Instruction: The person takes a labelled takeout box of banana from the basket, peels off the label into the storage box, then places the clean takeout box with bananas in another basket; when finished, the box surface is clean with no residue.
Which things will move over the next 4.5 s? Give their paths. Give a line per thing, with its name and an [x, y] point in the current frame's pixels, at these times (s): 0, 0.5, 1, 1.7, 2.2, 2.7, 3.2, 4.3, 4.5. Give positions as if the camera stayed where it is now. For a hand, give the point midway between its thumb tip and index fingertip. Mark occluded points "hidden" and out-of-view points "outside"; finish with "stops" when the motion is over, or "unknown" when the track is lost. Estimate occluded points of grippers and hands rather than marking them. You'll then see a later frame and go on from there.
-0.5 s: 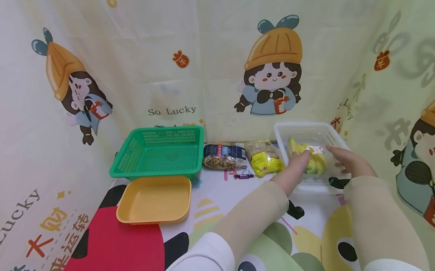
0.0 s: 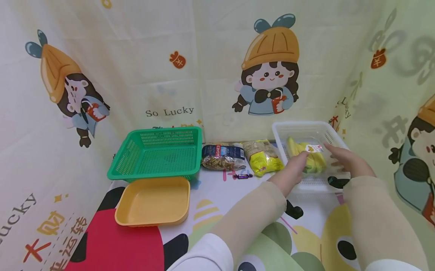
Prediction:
clear plastic box of bananas: [308, 157] [309, 148] [298, 136] [266, 144] [251, 152] [240, 162] [239, 179] [236, 174] [233, 174]
white banana label sticker: [314, 148] [315, 139] [306, 128] [270, 136] [253, 146] [241, 155] [241, 174] [235, 168] [232, 169]
left hand: [309, 157] [308, 149] [289, 143] [249, 143] [230, 151] [218, 154] [216, 163] [198, 156] [198, 159]

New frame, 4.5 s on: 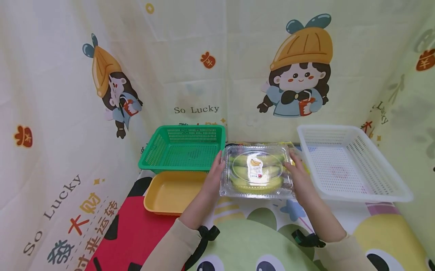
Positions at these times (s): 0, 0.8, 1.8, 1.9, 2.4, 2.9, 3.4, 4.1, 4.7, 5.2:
clear plastic box of bananas: [256, 172] [255, 185] [252, 197] stops
white banana label sticker: [256, 168] [253, 180] [251, 191] stops
left hand: [222, 155] [224, 166] [222, 179] stops
right hand: [289, 156] [285, 166] [279, 180] [278, 180] [277, 180] [279, 178] [268, 182] [253, 201] [254, 200] [253, 197]

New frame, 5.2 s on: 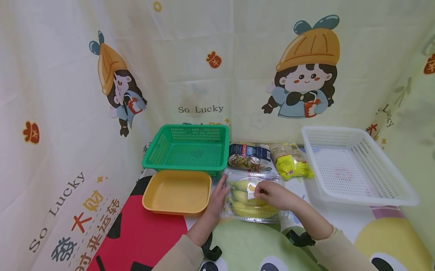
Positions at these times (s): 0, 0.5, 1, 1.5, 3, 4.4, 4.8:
left hand: [227, 181] [227, 181] [227, 181] [226, 181] [227, 181] [202, 178] [156, 174]
right hand: [257, 198] [256, 197] [255, 195] [256, 190] [257, 184] stops

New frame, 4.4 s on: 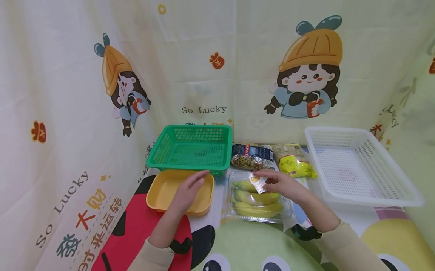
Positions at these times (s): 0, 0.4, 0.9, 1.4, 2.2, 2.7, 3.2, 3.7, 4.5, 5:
white banana label sticker: [258, 183] [258, 183] [259, 183] [259, 184] [250, 177] [230, 171] [211, 170] [195, 177] [184, 189] [179, 190]
left hand: [205, 177] [160, 173] [152, 176] [155, 178] [158, 178] stops
right hand: [258, 182] [258, 182] [259, 182] [259, 184] [250, 176] [231, 169] [210, 170] [194, 177] [181, 189] [177, 190]

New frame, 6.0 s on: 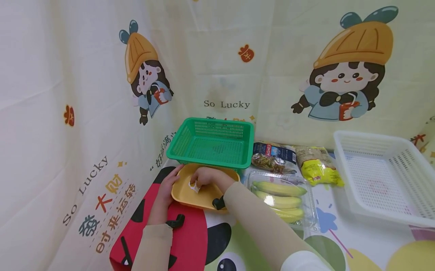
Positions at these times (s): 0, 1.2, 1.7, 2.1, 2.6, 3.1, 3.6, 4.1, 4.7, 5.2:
left hand: [180, 171] [180, 171] [180, 171] [180, 171] [174, 169] [180, 168] [239, 175] [255, 176] [255, 177] [251, 179]
right hand: [192, 187] [194, 188] [195, 187] [196, 185] [200, 181] [251, 173] [298, 177] [309, 179] stops

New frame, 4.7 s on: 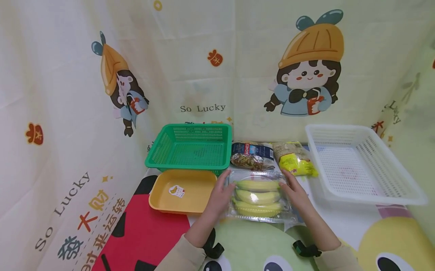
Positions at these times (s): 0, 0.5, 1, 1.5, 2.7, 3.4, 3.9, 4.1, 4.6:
clear plastic box of bananas: [258, 197] [257, 197] [257, 197] [258, 198] [260, 189] [242, 162] [225, 150] [223, 149] [212, 144]
left hand: [233, 176] [230, 179] [228, 181] [228, 181] [227, 171] [209, 146] [193, 138] [189, 135] [181, 130]

